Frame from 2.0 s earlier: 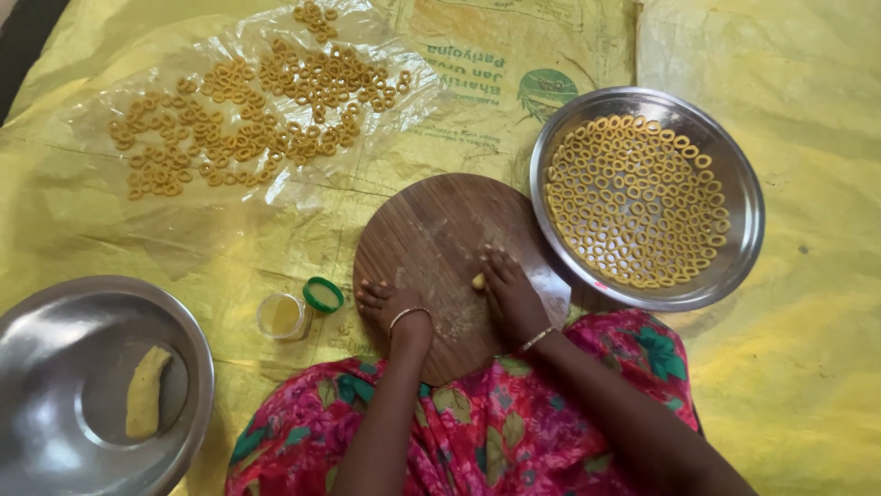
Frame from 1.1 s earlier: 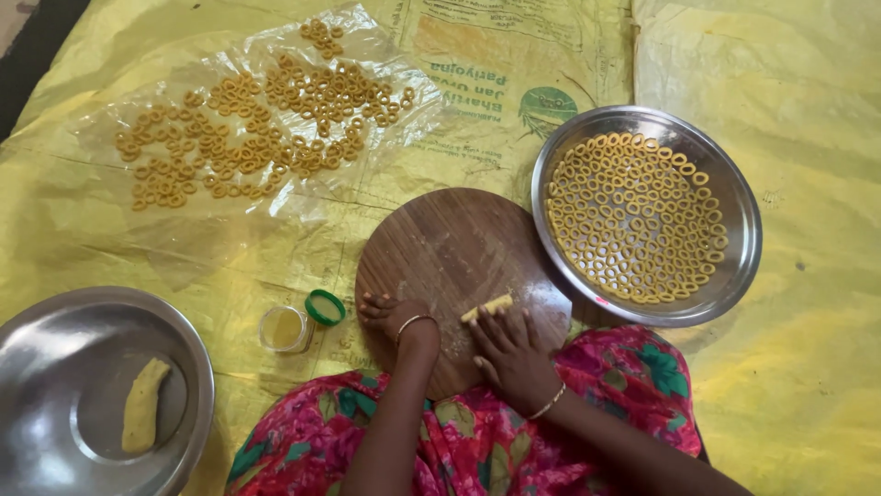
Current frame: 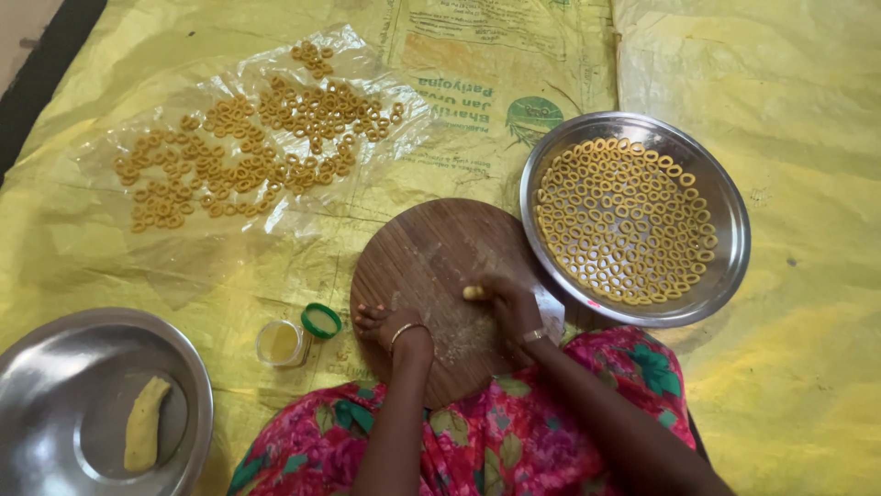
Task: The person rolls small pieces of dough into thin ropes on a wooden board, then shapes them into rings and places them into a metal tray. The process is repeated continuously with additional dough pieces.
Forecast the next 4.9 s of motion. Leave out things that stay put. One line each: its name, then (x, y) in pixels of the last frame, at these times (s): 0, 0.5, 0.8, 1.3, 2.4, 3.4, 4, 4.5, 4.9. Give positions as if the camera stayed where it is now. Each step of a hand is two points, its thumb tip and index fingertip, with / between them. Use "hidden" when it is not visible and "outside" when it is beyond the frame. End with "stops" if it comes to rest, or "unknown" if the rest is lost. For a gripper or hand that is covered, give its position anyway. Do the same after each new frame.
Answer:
small yellow dough piece: (474, 292) (487, 296) (495, 298) hidden hidden (478, 287) stops
left hand: (417, 343)/(381, 306) (409, 327)/(382, 309) (414, 332)/(393, 310) (407, 326)/(385, 310) (410, 335)/(393, 315) stops
right hand: (491, 295)/(481, 276) (431, 228)/(435, 192) (468, 335)/(463, 296) (425, 221)/(436, 184) (431, 248)/(434, 212) (430, 311)/(432, 274) (484, 314)/(479, 286) (431, 263)/(439, 224) (448, 336)/(454, 292)

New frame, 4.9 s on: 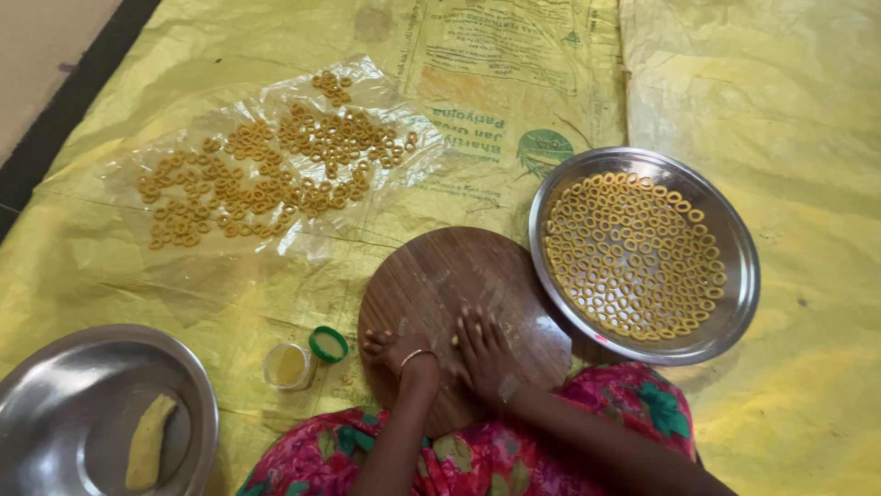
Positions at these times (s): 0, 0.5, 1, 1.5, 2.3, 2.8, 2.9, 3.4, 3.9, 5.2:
right hand: (454, 362)/(461, 318) (433, 341)/(432, 300) (493, 327)/(489, 304) (436, 260)/(454, 223) (426, 266)/(439, 230) (468, 328)/(454, 305) (485, 324)/(473, 301) (421, 264)/(429, 223) (474, 363)/(464, 326) (473, 282)/(486, 244)

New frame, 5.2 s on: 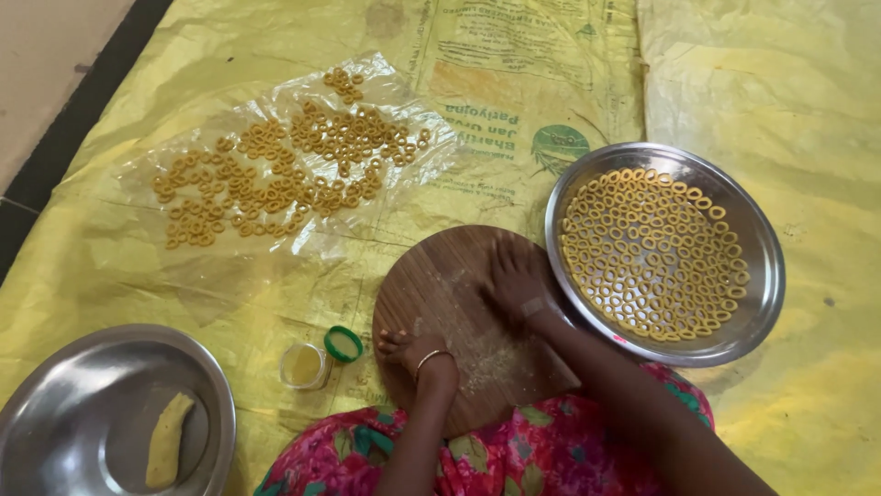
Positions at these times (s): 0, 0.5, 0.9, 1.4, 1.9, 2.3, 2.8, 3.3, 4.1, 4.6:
small yellow dough piece: hidden (499, 338) (481, 331) (459, 322) hidden hidden hidden (458, 331) (475, 327) (487, 324)
right hand: (482, 282)/(495, 243) (473, 386)/(482, 337) (464, 247)/(477, 215) (468, 323)/(468, 310) (475, 283)/(477, 248) (460, 325)/(467, 285) (438, 259)/(443, 223) (471, 336)/(462, 325) (460, 292)/(484, 253) (567, 277)/(509, 268)

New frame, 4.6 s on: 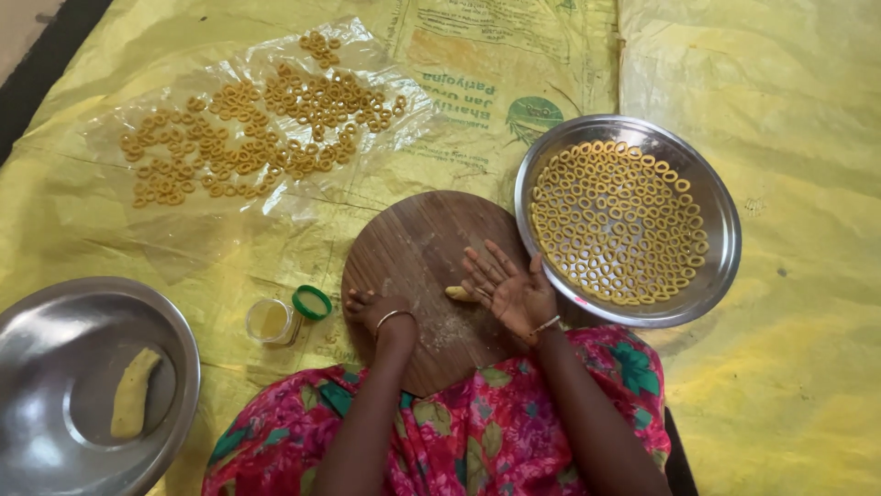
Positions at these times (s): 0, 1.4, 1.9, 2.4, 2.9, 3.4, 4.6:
green plastic jar lid: (311, 302) hidden (423, 228) (407, 254) (400, 300) hidden (365, 310)
left hand: (397, 322)/(374, 296) (305, 306)/(302, 299) (413, 237)/(411, 222) (412, 275)/(423, 246) (411, 318)/(416, 290) (415, 254)/(414, 241) (378, 306)/(359, 303)
right hand: (539, 251)/(485, 241) (510, 252)/(488, 247) (508, 250)/(483, 247) (504, 251)/(482, 249) (501, 254)/(482, 251) (497, 254)/(478, 252) (481, 262)/(469, 261)

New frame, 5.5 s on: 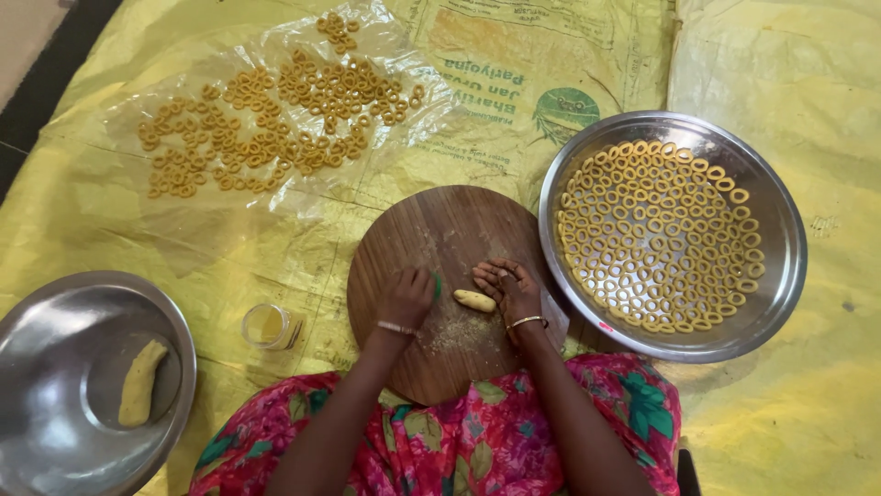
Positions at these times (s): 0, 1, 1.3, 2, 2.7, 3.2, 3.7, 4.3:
green plastic jar lid: (434, 285) (429, 269) (442, 295) (454, 238) hidden hidden hidden hidden
left hand: (425, 287)/(427, 275) (421, 278)/(427, 264) (434, 290)/(440, 277) (415, 313)/(389, 266) (428, 336)/(377, 271) (431, 333)/(381, 269) (444, 341)/(383, 278) (445, 348)/(385, 276)
right hand: (502, 269)/(494, 261) (503, 271)/(494, 264) (506, 272)/(497, 265) (458, 251)/(463, 239) (447, 276)/(444, 247) (446, 270)/(446, 245) (448, 273)/(450, 248) (451, 296)/(443, 267)

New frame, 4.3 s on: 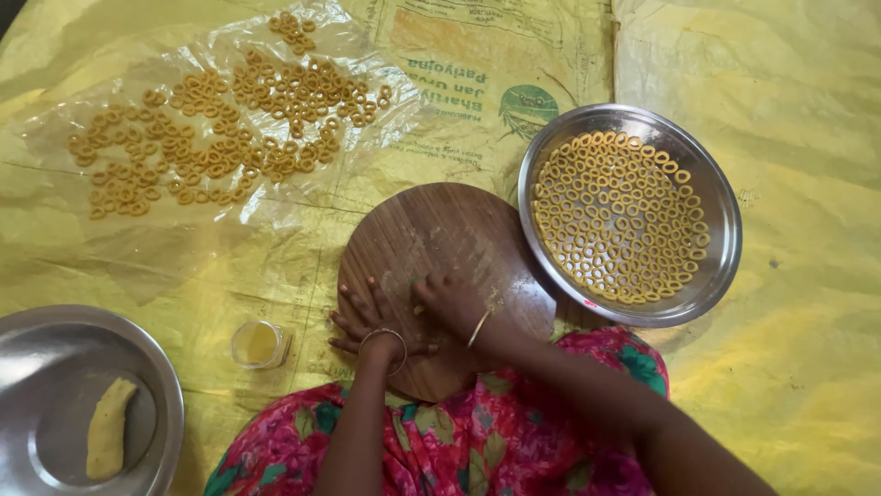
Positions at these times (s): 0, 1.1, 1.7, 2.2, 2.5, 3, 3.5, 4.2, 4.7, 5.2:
green plastic jar lid: hidden hidden (427, 277) (452, 259) (446, 267) (437, 280) (450, 273) (466, 249) (464, 276) (453, 278)
right hand: (438, 295)/(428, 266) (437, 255)/(428, 234) (450, 280)/(441, 268) (472, 269)/(459, 252) (447, 295)/(438, 273) (455, 288)/(447, 267) (468, 285)/(457, 263) (474, 271)/(469, 251) (480, 301)/(470, 272) (471, 288)/(463, 272)

